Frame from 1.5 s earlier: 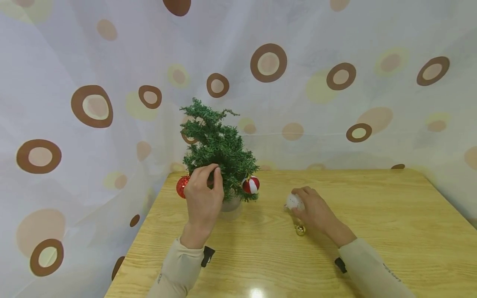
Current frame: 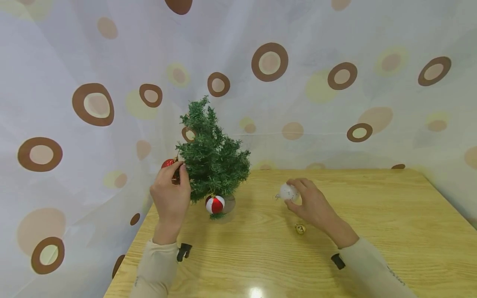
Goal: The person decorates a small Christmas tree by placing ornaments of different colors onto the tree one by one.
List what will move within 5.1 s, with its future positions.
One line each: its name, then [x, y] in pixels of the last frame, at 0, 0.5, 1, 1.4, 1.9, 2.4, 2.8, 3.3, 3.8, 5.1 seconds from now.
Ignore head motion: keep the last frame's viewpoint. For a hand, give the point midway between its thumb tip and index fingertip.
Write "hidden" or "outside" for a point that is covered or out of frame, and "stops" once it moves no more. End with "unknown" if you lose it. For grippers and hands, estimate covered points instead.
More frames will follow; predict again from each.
white ball ornament: [288, 193] [286, 188] [284, 186] [282, 182] [279, 179] [278, 177] [277, 178] [276, 179] [276, 181] [260, 207]
left hand: [191, 163] [183, 163] [185, 162] [190, 162] [231, 170] [259, 178] [264, 179] [265, 180] [261, 176] [269, 181]
right hand: [291, 191] [288, 188] [287, 185] [286, 182] [282, 180] [282, 179] [283, 179] [281, 180] [281, 182] [268, 188]

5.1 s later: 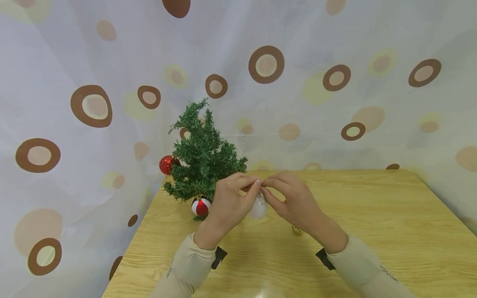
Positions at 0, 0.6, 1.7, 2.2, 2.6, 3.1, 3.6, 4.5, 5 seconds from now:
white ball ornament: [258, 207] [260, 205] [247, 181] [246, 178] [246, 182] stops
left hand: [266, 182] [264, 183] [245, 167] [239, 166] [240, 168] [244, 167] [230, 159] [214, 159] [215, 159]
right hand: [266, 189] [263, 188] [248, 166] [245, 159] [245, 164] [244, 168] [245, 168] [264, 170] [282, 183]

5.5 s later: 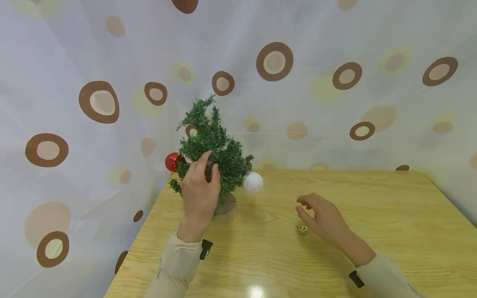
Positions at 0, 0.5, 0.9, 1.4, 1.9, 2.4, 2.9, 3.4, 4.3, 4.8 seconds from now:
small green Christmas tree: [214, 159] [214, 159] [214, 159] [214, 159] [214, 159] [211, 161] [205, 164] [200, 167] stops
white ball ornament: [253, 182] [253, 182] [253, 182] [253, 182] [253, 182] [244, 193] [211, 213] [186, 219] stops
small gold bell ornament: [303, 228] [303, 228] [303, 228] [305, 227] [305, 228] [305, 229] [304, 228] [303, 228] [294, 211] [289, 203]
left hand: [221, 158] [221, 158] [221, 158] [223, 156] [224, 158] [212, 161] [191, 162] [183, 161] [196, 165] [237, 176]
right hand: [300, 203] [304, 218] [302, 222] [302, 225] [303, 227] [302, 229] [303, 229] [303, 228] [294, 211] [290, 203]

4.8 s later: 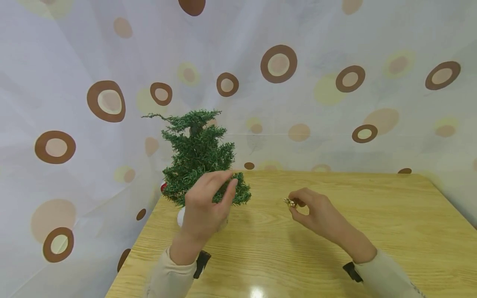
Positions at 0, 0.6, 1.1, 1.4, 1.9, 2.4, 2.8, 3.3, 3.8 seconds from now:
small gold bell ornament: [292, 203] [285, 194] [284, 193] [282, 198] [272, 205] [271, 205] [258, 203] [237, 192] [236, 192]
left hand: [242, 176] [274, 188] [274, 192] [273, 186] [280, 190] [274, 192] [259, 193] [237, 181] [232, 177]
right hand: [293, 203] [287, 196] [287, 195] [285, 199] [278, 199] [274, 194] [265, 194] [244, 184] [240, 180]

